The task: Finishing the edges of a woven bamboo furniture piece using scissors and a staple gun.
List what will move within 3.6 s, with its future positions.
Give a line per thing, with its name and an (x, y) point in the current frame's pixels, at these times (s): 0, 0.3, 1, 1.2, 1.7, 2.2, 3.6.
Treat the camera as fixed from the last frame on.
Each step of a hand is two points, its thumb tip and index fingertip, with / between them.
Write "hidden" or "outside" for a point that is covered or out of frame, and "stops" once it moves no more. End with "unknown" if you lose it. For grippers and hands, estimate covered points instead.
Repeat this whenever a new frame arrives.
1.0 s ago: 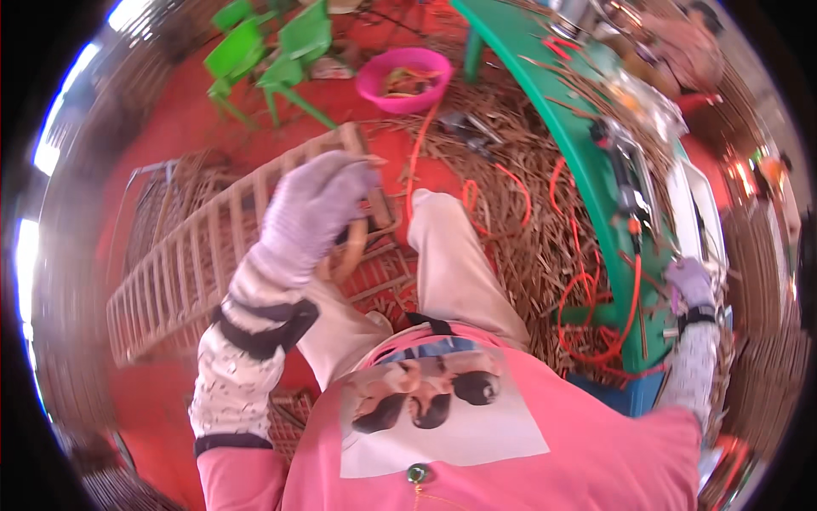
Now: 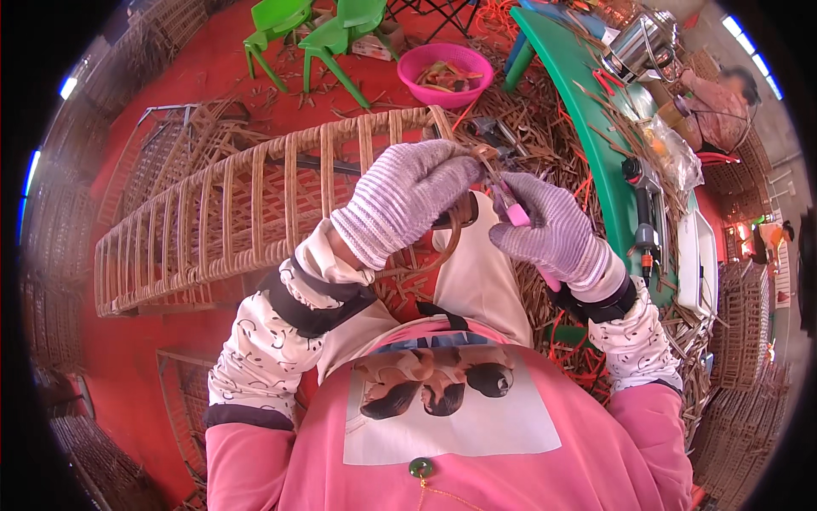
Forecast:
pink-handled scissors: (513, 210) (515, 215) (595, 207) (645, 243) hidden hidden hidden
flexible bamboo strip: (453, 233) (450, 238) (437, 230) (418, 223) (416, 244) (485, 251) (409, 99)
left hand: (472, 171)/(480, 171) (473, 173)/(479, 176) (441, 164)/(452, 167) (378, 139)/(398, 130) (364, 159)/(389, 159) (376, 133)/(380, 115) (407, 184)/(403, 179)
right hand: (487, 235)/(501, 190) (502, 241)/(490, 209) (574, 216)/(583, 190) (631, 248)/(655, 234) (427, 266)/(424, 226) (530, 271)/(550, 222) (433, 235)/(433, 218)

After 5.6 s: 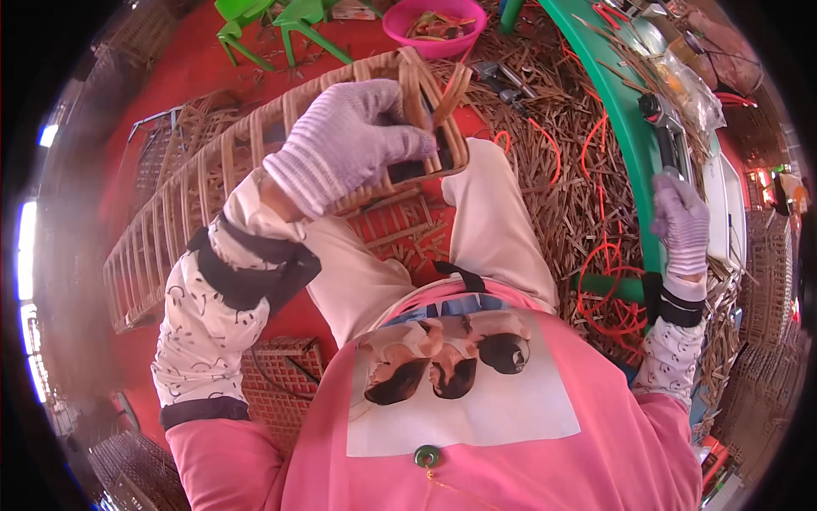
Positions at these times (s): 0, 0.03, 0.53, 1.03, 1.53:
flexible bamboo strip: (444, 102) (448, 102) (417, 114) (440, 102) (442, 105)
woven bamboo furniture frame: (236, 179) (239, 174) (292, 159) (270, 138) (254, 163)
left hand: (425, 141)/(423, 132) (429, 140)/(427, 131) (398, 143)/(404, 123) (424, 145)/(422, 134) (428, 151)/(424, 139)
right hand: (652, 177)/(648, 176) (666, 185)/(662, 184) (708, 281)/(703, 283) (677, 171)/(687, 165) (654, 147)/(668, 135)

